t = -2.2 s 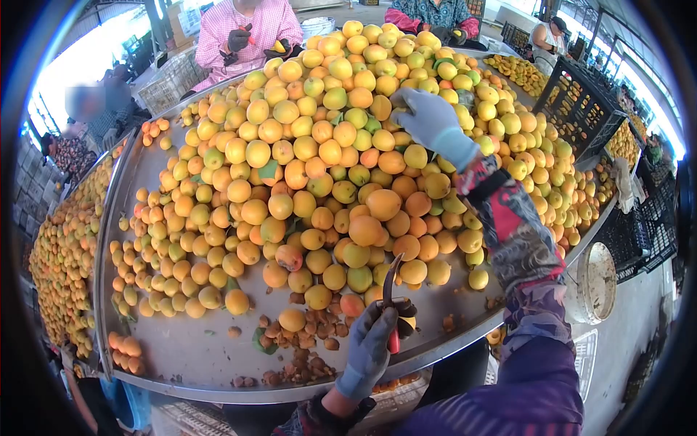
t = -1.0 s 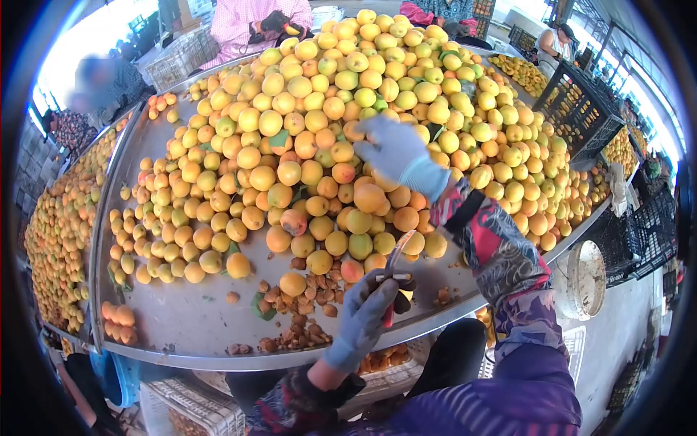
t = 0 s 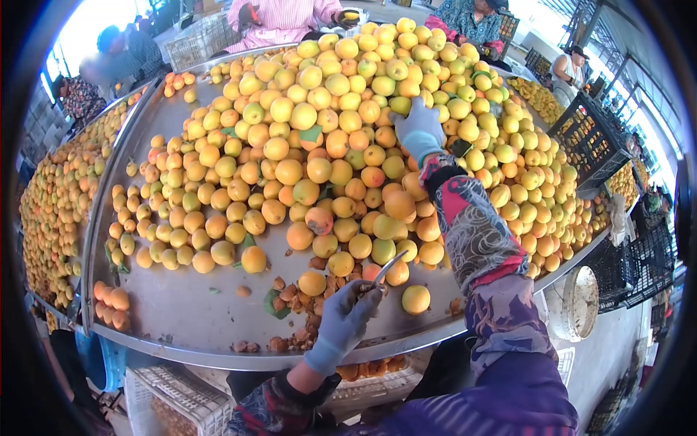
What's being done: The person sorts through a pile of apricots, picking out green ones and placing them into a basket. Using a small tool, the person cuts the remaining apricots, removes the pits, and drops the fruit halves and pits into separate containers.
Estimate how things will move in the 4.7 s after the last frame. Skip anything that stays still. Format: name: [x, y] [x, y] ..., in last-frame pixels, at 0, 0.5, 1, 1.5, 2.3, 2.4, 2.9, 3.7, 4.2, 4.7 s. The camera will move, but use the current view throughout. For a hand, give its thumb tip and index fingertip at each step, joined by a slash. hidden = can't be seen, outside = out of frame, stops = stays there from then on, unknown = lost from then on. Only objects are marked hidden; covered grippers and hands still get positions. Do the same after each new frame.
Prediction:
curved knife with red handle: [375, 282] [379, 292] [386, 300] stops
small green apricot: [399, 125] [378, 137] [349, 152] [296, 270] [297, 266] [295, 268] [296, 268] [302, 266] [296, 271] [283, 269]
large yellow-green apricot: [401, 106] [400, 108] [368, 156] [285, 297] [288, 292] [285, 293] [286, 293] [292, 291] [286, 296] [274, 296]
yellow-green apricot: [399, 148] [389, 169] [376, 197] [314, 289] [314, 287] [312, 288] [312, 289] [318, 287] [312, 292] [301, 291]
left hand: [376, 292]/[380, 289] [381, 299]/[382, 295] [330, 273]/[342, 252] [257, 274]/[287, 249] [260, 269]/[290, 246] [259, 271]/[287, 247] [261, 270]/[291, 246] [267, 268]/[296, 247] [264, 273]/[291, 250] [249, 273]/[278, 247]
right hand: [393, 116]/[416, 104] [390, 114]/[417, 108] [357, 181]/[370, 145] [372, 121]/[376, 114] [378, 106]/[372, 99] [378, 110]/[372, 101] [387, 115]/[387, 109] [384, 111]/[384, 108] [384, 121]/[381, 114] [370, 134]/[375, 128]

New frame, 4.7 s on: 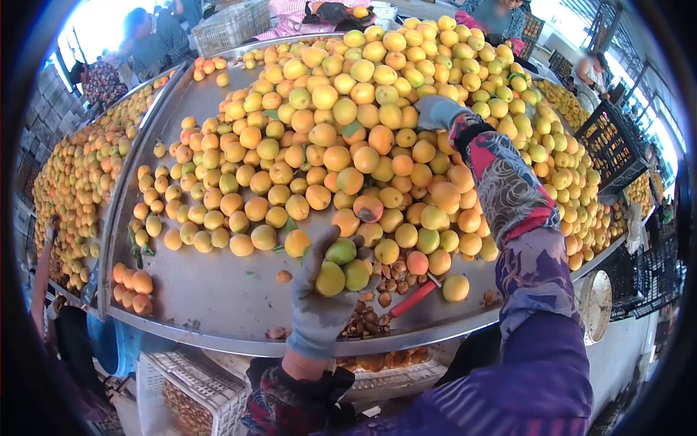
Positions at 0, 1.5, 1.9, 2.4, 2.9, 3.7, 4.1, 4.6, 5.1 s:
small green apricot: [341, 252] [273, 240] [248, 243] [191, 261] [199, 269] [213, 368] [237, 355] hidden hidden
large yellow-green apricot: [330, 279] [264, 269] [241, 271] [190, 288] [196, 297] [212, 382] [248, 361] hidden hidden
yellow-green apricot: [355, 275] [291, 261] [268, 261] [211, 274] [220, 285] [225, 379] [256, 355] hidden hidden
pale green apricot: hidden [247, 245] [224, 249] [172, 270] [178, 275] [202, 370] hidden hidden hidden
pale yellow apricot: hidden [340, 126] [344, 157] [320, 201] hidden hidden hidden hidden hidden
yellow-orange apricot: hidden hidden hidden hidden hidden hidden hidden [226, 369] [220, 355]
left hand: [305, 255]/[335, 230] [231, 246]/[264, 224] [224, 250]/[235, 228] [158, 276]/[178, 247] [164, 281]/[184, 253] [191, 371]/[203, 358] [214, 362]/[220, 356] [196, 372]/[204, 341] [206, 367]/[200, 354]
right hand: [415, 126]/[419, 120] [329, 135]/[340, 121] [341, 167]/[342, 146] [318, 187]/[320, 169] [262, 214]/[265, 200] [306, 264]/[306, 242] [309, 265]/[311, 240] [242, 347]/[232, 315] [316, 206]/[329, 188]

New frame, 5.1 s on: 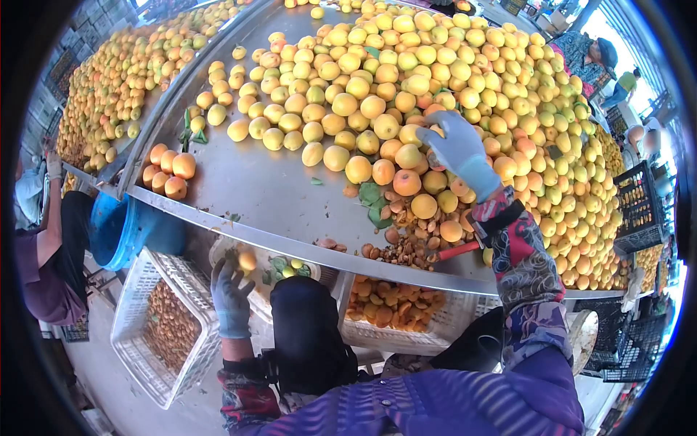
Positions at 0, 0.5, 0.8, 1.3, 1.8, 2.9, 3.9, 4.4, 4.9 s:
curved knife with red handle: [469, 247] [469, 247] [469, 247] [469, 247] [468, 247] [512, 237] [508, 249] [526, 239] [538, 240]
creased orange-yellow apricot: hidden [372, 117] [428, 119] [458, 187] [462, 209] [421, 209] [446, 201] [457, 197] [239, 270]
left hand: [229, 268]/[224, 254] [230, 248]/[226, 224] [256, 227]/[254, 199] [457, 196]/[448, 163] [460, 236]/[464, 180] [414, 204]/[426, 182] [483, 217]/[498, 200] [452, 202]/[452, 175] [225, 265]/[236, 260]
right hand: [416, 133]/[426, 124] [369, 127]/[371, 107] [420, 127]/[425, 105] [456, 212]/[472, 160] [486, 251]/[496, 239] [513, 255]/[510, 242] [522, 254]/[525, 246] [539, 252]/[539, 243] [548, 250]/[536, 238]

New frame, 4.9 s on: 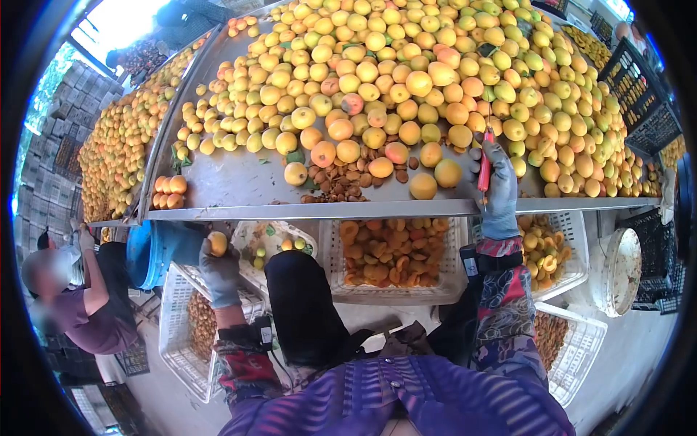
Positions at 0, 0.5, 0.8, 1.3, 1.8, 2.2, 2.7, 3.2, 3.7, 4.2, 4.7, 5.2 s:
curved knife with red handle: [488, 142] [489, 142] [484, 140] [481, 139] [511, 200] [384, 165] [393, 164] [390, 162] [385, 167] [385, 172] [384, 176] [398, 156]
orange apricot with pink blush: hidden hidden [361, 121] [375, 121] [366, 141] [357, 141] [370, 143] [368, 138] [358, 137] [350, 136] [343, 139] [388, 165]
left hand: [205, 241]/[214, 235] [223, 175]/[223, 160] [366, 122]/[367, 99] [369, 120]/[379, 104] [352, 141]/[368, 121] [343, 147]/[354, 118] [363, 145]/[365, 122] [358, 136]/[368, 122] [335, 132]/[356, 125] [320, 131]/[346, 127] [313, 126]/[350, 126] [372, 156]/[382, 145]
right hand: [491, 144]/[477, 138] [485, 146]/[479, 139] [481, 147]/[474, 139] [479, 145]/[469, 139] [513, 198]/[497, 193] [382, 175]/[384, 171] [383, 175]/[395, 160] [378, 176]/[393, 160] [380, 181]/[391, 164] [382, 188]/[391, 167] [382, 191]/[392, 174] [377, 174]/[380, 145]

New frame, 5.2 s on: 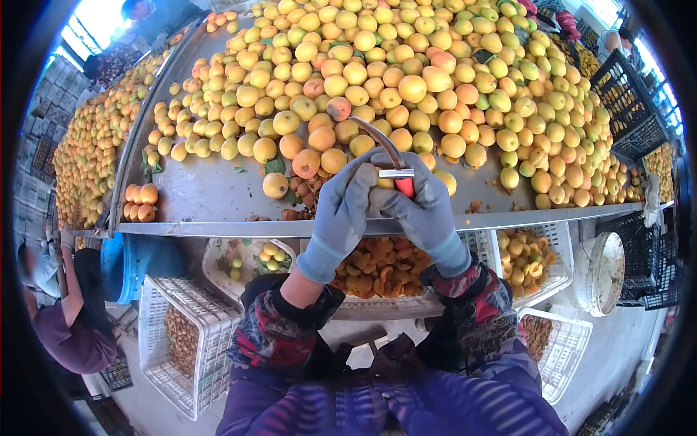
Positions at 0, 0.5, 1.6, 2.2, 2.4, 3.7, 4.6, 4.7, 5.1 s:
curved knife with red handle: [401, 174] [428, 167] [431, 173] [388, 210] [400, 189] [461, 154] [413, 182] [401, 196] [401, 194]
orange apricot with pink blush: [383, 181] [396, 189] [394, 189] [370, 195] [371, 188] [415, 201] hidden hidden hidden
left hand: [371, 174]/[380, 159] [371, 181]/[390, 181] [381, 191]/[385, 185] [366, 198]/[376, 190] [367, 195]/[376, 184] [393, 182]/[396, 154] [374, 180]/[375, 141] [377, 188]/[370, 138] [388, 193]/[378, 142]
right hand: [375, 194]/[378, 160] [422, 178]/[394, 170] [412, 185]/[400, 172] [376, 217]/[386, 188] [384, 195]/[394, 178] [452, 154]/[440, 155] [410, 196]/[402, 195] [396, 206]/[397, 210] [396, 204]/[392, 203]

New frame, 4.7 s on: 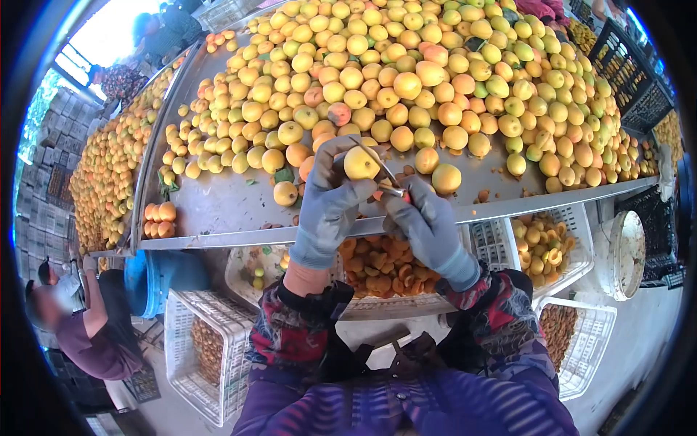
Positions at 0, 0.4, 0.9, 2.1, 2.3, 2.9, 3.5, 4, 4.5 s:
curved knife with red handle: [400, 192] [399, 190] [406, 175] [392, 164] [400, 158] [385, 185] [386, 183] [382, 185] [378, 192]
yellow apricot with red blush: [362, 163] [366, 168] [372, 172] [358, 164] [355, 161] [358, 162] [358, 154] [344, 154] [343, 156]
left hand: [372, 186]/[362, 139] [382, 190]/[370, 142] [377, 183]/[378, 150] [372, 174]/[368, 151] [356, 169]/[355, 139] [359, 175]/[359, 140] [356, 165]/[359, 143] [351, 163]/[347, 139] [331, 153]/[340, 145]
right hand: [395, 202]/[398, 207] [393, 200]/[391, 200] [409, 184]/[392, 189] [392, 172]/[405, 166] [399, 169]/[395, 170] [380, 195]/[383, 191] [380, 197]/[390, 186] [376, 198]/[386, 185] [372, 205]/[385, 195]

